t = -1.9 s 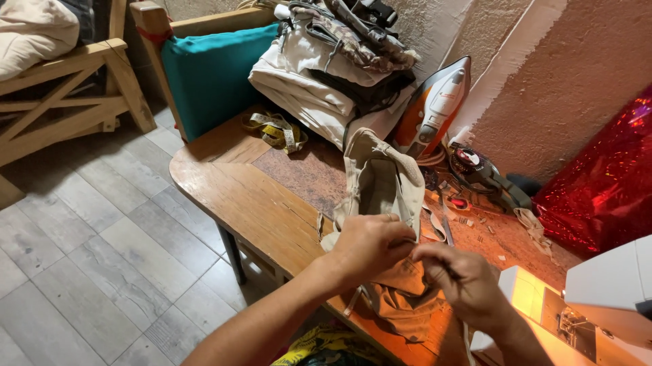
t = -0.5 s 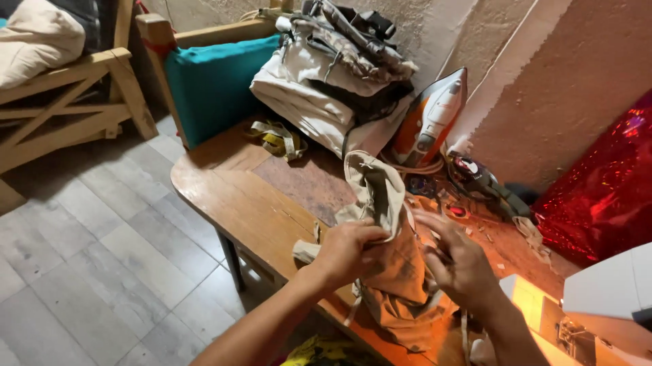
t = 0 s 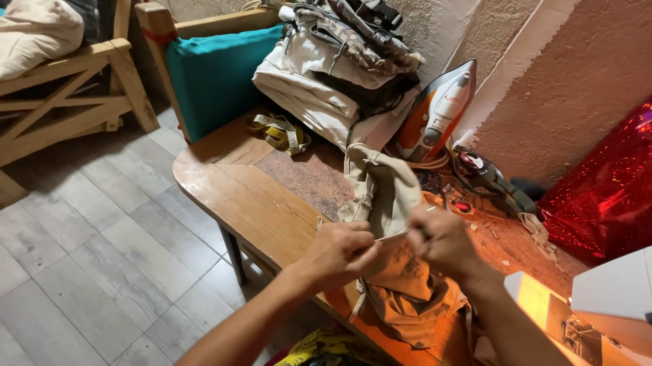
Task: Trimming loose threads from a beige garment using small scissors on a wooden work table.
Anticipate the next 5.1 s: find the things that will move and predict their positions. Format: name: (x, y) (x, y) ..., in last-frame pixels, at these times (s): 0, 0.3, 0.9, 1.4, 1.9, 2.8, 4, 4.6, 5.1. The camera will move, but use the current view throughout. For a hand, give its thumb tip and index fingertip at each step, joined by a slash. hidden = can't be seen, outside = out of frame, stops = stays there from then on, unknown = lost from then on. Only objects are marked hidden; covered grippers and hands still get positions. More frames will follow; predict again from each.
beige garment: (395, 249) (392, 248) (395, 238) (394, 238) (390, 229) (394, 242) (389, 250) stops
small dark thread scissors: (430, 242) (421, 238) (437, 262) (430, 271) (440, 279) (439, 267) (417, 223) (421, 237) (423, 244)
left hand: (379, 250)/(360, 260) (377, 246)/(358, 251) (393, 252)/(395, 254) (393, 249)/(394, 251) (408, 250)/(399, 247) (384, 241)/(383, 238) (380, 250)/(382, 238) (385, 246)/(390, 231) (393, 257)/(395, 237)
right hand: (410, 231)/(412, 238) (404, 237)/(404, 240) (412, 257)/(403, 244) (410, 257)/(407, 244) (417, 268)/(407, 273) (409, 272)/(410, 245) (397, 230)/(385, 220) (396, 233)/(387, 229) (404, 243)/(404, 230)

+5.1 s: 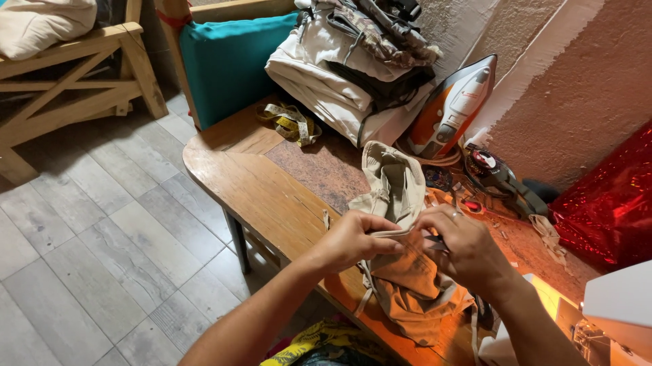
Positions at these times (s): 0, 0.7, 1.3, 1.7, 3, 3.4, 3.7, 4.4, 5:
small dark thread scissors: (436, 243) (440, 278) (451, 268) hidden (412, 224) (433, 219) (430, 223) (460, 236) (436, 261)
left hand: (405, 255)/(407, 235) (403, 242)/(411, 249) (407, 248)/(405, 241) (419, 247)/(415, 251) (377, 237)/(353, 249) (338, 244)/(331, 263) (352, 221)/(343, 225) (399, 240)/(392, 242) (392, 254)/(385, 261)
right hand: (417, 241)/(417, 227) (438, 274)/(426, 266) (437, 262)/(422, 261) (441, 259)/(428, 260) (400, 229)/(397, 237) (422, 215)/(419, 224) (419, 227)/(403, 223) (428, 227)/(425, 222) (413, 255)/(398, 234)

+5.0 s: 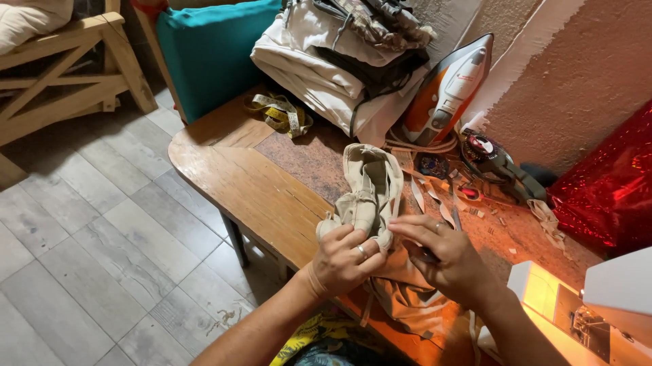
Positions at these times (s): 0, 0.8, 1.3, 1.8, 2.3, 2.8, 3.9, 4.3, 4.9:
beige garment: (389, 242) (379, 244) (369, 227) (371, 237) (382, 229) (391, 246) (389, 241) (389, 247) (385, 238)
small dark thread scissors: (429, 254) (429, 247) (406, 252) (407, 265) (426, 269) hidden (425, 229) (436, 239) (430, 243)
left hand: (382, 249)/(376, 256) (358, 245)/(342, 245) (366, 243)/(357, 244) (363, 239)/(355, 244) (386, 240)/(381, 242) (350, 209)/(355, 233) (391, 261)/(385, 249) (389, 238)/(393, 233) (399, 243)/(400, 240)
right hand: (405, 248)/(389, 228) (405, 249)/(401, 246) (385, 248)/(365, 233) (388, 252)/(381, 245) (401, 266)/(389, 270) (462, 245)/(449, 241) (405, 240)/(395, 242) (412, 241)/(400, 230) (402, 241)/(398, 235)

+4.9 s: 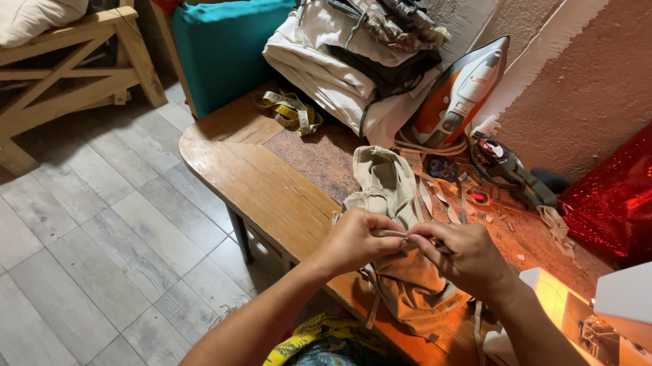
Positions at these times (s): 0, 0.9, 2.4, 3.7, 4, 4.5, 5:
beige garment: (395, 239) (404, 236) (408, 222) (407, 239) (411, 250) (406, 245) (399, 249)
small dark thread scissors: (441, 246) (462, 263) (472, 269) (458, 285) (456, 289) (461, 259) (455, 273)
left hand: (410, 244)/(411, 241) (410, 242)/(415, 240) (426, 258)/(435, 254) (418, 251)/(423, 254) (406, 252)/(406, 252) (427, 264)/(428, 258) (399, 261)/(399, 260)
right hand: (412, 243)/(409, 236) (425, 260)/(430, 241) (436, 265)/(428, 261) (437, 264)/(424, 261) (453, 286)/(435, 275) (441, 260)/(431, 263) (421, 283)/(418, 253)

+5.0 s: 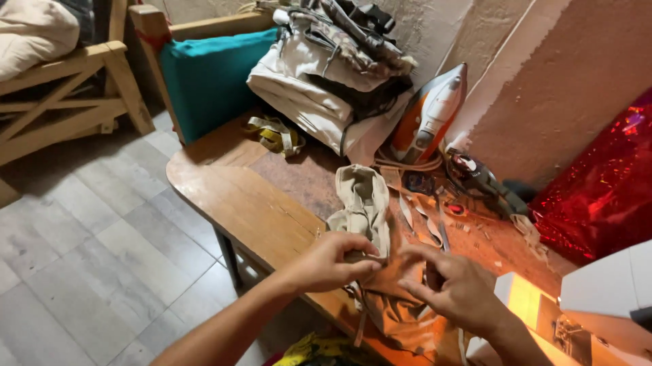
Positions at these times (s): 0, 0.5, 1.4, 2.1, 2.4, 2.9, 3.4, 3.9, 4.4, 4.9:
beige garment: (377, 254) (382, 248) (385, 252) (388, 248) (391, 243) (383, 236) (383, 239) (385, 253) (375, 249) (377, 256)
small dark thread scissors: (432, 274) (407, 253) (433, 251) (449, 254) (456, 270) (444, 280) (450, 293) (457, 278) (411, 271) (421, 257)
left hand: (377, 265)/(378, 265) (377, 259)/(363, 255) (388, 263)/(391, 252) (388, 262)/(386, 252) (400, 259)/(392, 257) (398, 253)/(395, 254) (410, 284)/(398, 278) (361, 247)/(348, 259) (374, 271)/(370, 273) (362, 256)/(355, 270)
right hand: (401, 286)/(397, 258) (398, 252)/(396, 261) (412, 258)/(398, 245) (422, 247)/(414, 250) (431, 266)/(417, 268) (413, 283)/(411, 292) (424, 297)/(413, 297) (462, 291)/(453, 277) (390, 270)/(380, 264) (403, 260)/(399, 268)

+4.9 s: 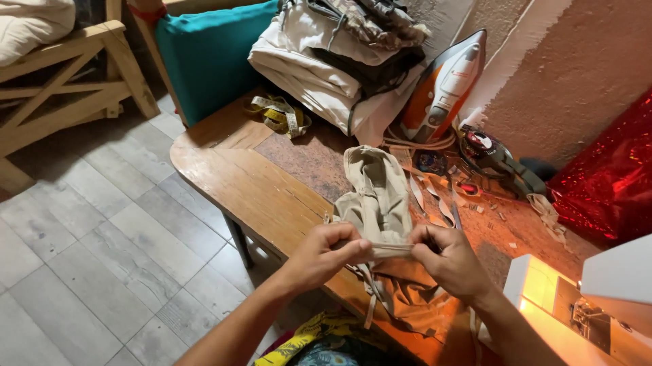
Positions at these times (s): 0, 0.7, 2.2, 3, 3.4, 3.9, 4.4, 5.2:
beige garment: (385, 244) (383, 234) (388, 226) (392, 238) (386, 235) (385, 238) (384, 234) (378, 238)
small dark thread scissors: (431, 245) (435, 266) (432, 289) (464, 248) (432, 259) (440, 250) (433, 253) (446, 303)
left hand: (369, 245)/(362, 259) (401, 263)/(403, 260) (396, 263)/(403, 272) (390, 258)/(392, 255) (389, 264)/(387, 260) (353, 235)/(350, 242) (392, 263)/(386, 257) (399, 290)/(396, 287)
right hand: (412, 248)/(408, 256) (405, 258)/(398, 244) (421, 283)/(421, 265) (435, 244)/(433, 242) (402, 260)/(391, 247) (416, 251)/(412, 258) (404, 254)/(397, 251) (411, 287)/(406, 275)

